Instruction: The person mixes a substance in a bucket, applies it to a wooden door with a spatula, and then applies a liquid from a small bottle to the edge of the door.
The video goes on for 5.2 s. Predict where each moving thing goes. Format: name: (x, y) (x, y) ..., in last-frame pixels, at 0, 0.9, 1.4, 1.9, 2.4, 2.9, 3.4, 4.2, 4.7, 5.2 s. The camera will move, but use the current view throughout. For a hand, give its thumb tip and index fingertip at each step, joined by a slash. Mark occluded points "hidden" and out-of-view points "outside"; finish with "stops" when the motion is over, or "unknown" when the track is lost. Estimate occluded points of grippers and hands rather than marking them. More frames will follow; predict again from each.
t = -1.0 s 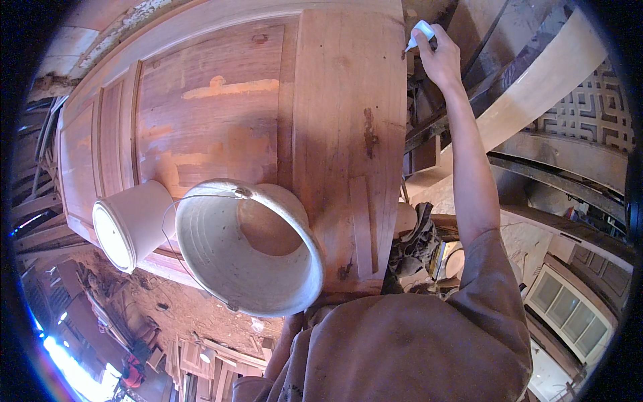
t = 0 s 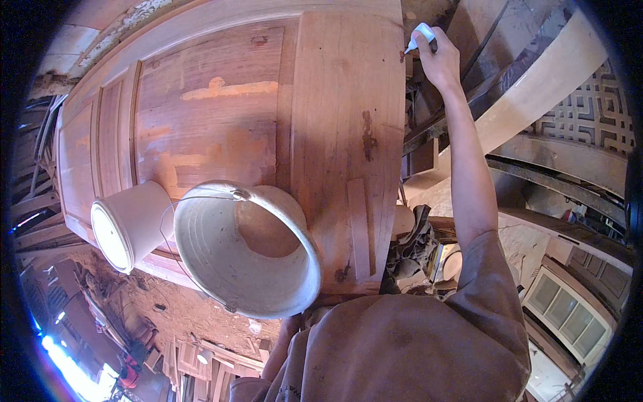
small white glue bottle: (420, 36) (421, 42) (421, 43) (421, 42) (420, 43) (420, 48) (419, 45) (419, 46) stops
left hand: (290, 300)/(296, 295) (294, 303)/(298, 296) (301, 305)/(303, 299) (304, 307)/(304, 302) (300, 304)/(304, 301) (301, 305)/(305, 302) (307, 308)/(306, 301) unknown
right hand: (415, 33)/(424, 32) (416, 39)/(426, 41) (415, 39)/(425, 40) (415, 39)/(424, 39) (416, 40)/(425, 40) (415, 44)/(424, 45) (415, 42)/(423, 42) (414, 43)/(423, 44) stops

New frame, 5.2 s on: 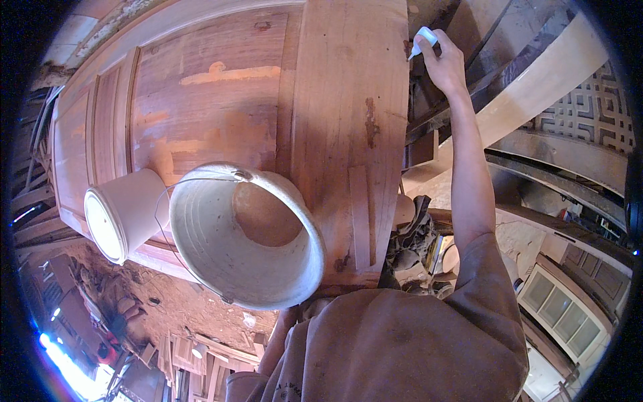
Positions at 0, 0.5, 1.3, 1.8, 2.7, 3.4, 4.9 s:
right hand: (417, 37)/(425, 37) (419, 37)/(427, 37) (418, 40)/(426, 41) (418, 42)/(425, 41) (417, 46)/(426, 45) (419, 44)/(428, 45) (414, 27)/(421, 25)

